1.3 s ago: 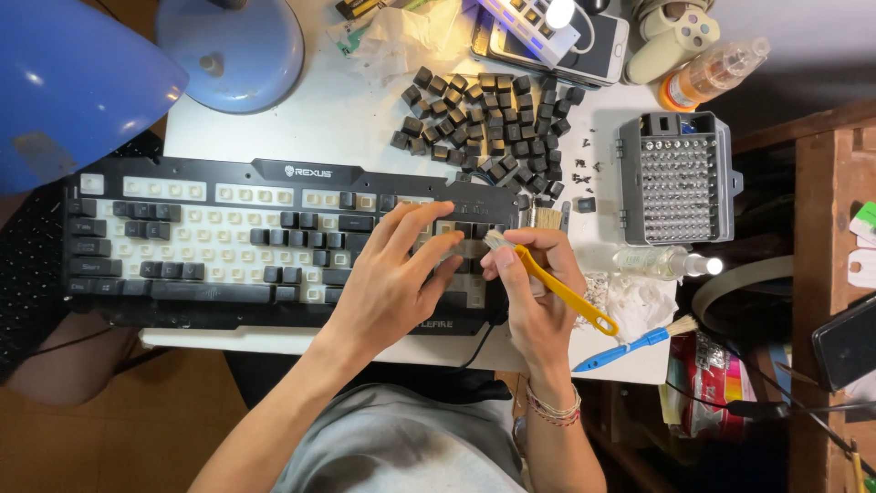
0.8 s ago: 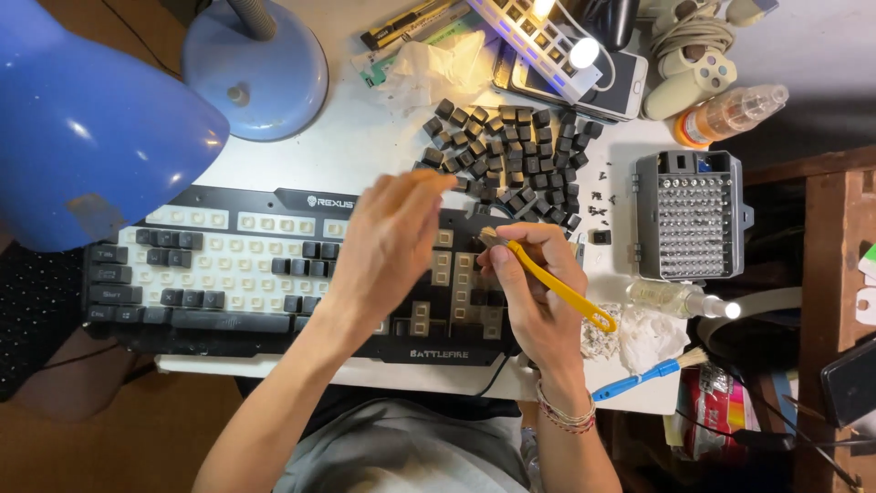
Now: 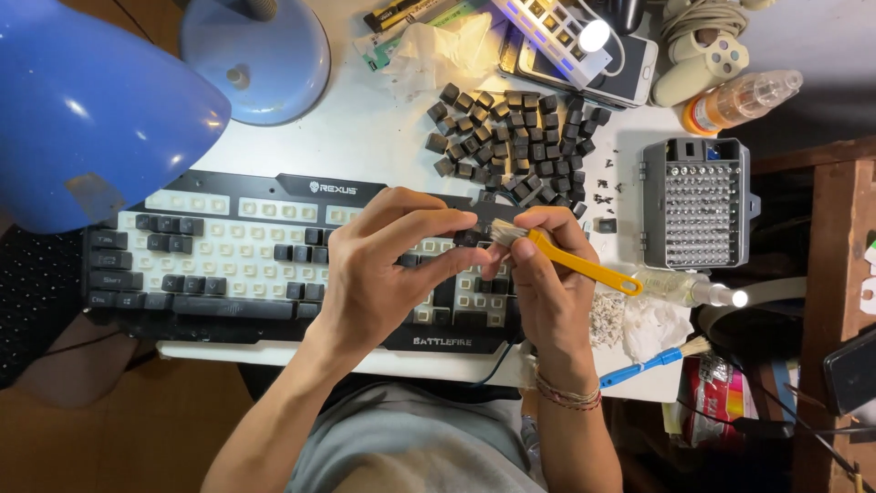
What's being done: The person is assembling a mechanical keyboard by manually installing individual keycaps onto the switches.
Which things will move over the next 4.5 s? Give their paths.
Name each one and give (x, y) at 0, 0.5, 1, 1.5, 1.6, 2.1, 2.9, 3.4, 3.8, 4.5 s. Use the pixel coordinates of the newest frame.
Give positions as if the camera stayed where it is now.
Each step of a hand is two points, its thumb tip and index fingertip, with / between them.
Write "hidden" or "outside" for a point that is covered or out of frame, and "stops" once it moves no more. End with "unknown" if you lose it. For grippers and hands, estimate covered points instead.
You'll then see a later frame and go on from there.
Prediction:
yellow-handled cleaning brush: (568, 259) (574, 334) (539, 357) (482, 378) (472, 374) (356, 385) (310, 408) (324, 410) (403, 369) (517, 335)
black keycap: (482, 226) (491, 313) (446, 353) (370, 373) (355, 389) (220, 427) (194, 425) (216, 422) (296, 399) (420, 306)
left hand: (484, 253)/(470, 221) (504, 336)/(488, 301) (454, 367)/(451, 343) (383, 385)/(376, 359) (368, 398)/(359, 377) (235, 439)/(206, 416) (210, 437)/(177, 414) (227, 429)/(207, 419) (300, 405)/(290, 386) (418, 319)/(424, 297)
right hand: (522, 243)/(517, 229) (521, 327)/(511, 316) (477, 330)/(474, 317) (400, 361)/(399, 351) (394, 356)/(393, 344) (298, 382)/(292, 374) (249, 404)/(242, 393) (257, 395)/(246, 386) (327, 355)/(331, 342) (454, 321)/(450, 322)

